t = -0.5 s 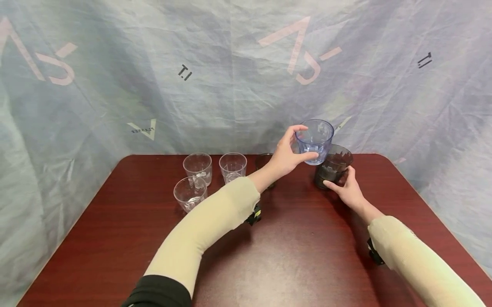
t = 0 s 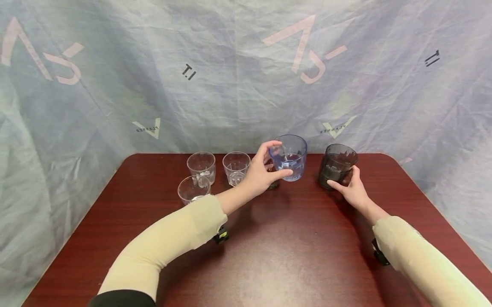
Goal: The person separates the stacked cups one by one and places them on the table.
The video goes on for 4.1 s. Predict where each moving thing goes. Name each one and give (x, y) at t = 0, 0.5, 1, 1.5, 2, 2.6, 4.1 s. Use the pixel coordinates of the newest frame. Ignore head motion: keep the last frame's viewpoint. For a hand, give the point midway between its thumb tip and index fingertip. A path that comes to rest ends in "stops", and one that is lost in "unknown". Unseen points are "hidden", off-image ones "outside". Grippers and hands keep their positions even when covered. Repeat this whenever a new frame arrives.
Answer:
blue translucent cup: (289, 157) (258, 171) (238, 187) (236, 193) (236, 193) (233, 191) (233, 191)
left hand: (287, 157) (256, 173) (238, 187) (236, 191) (235, 192) (236, 181) (322, 142)

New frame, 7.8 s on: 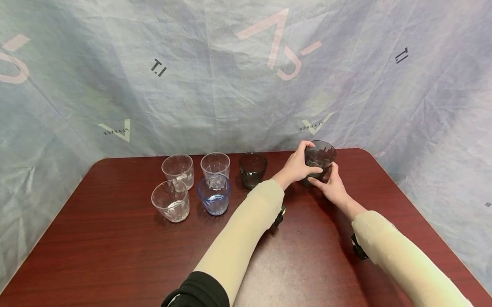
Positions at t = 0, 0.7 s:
dark green-gray translucent cup: (319, 158) (317, 141)
left hand: (319, 157) (317, 141)

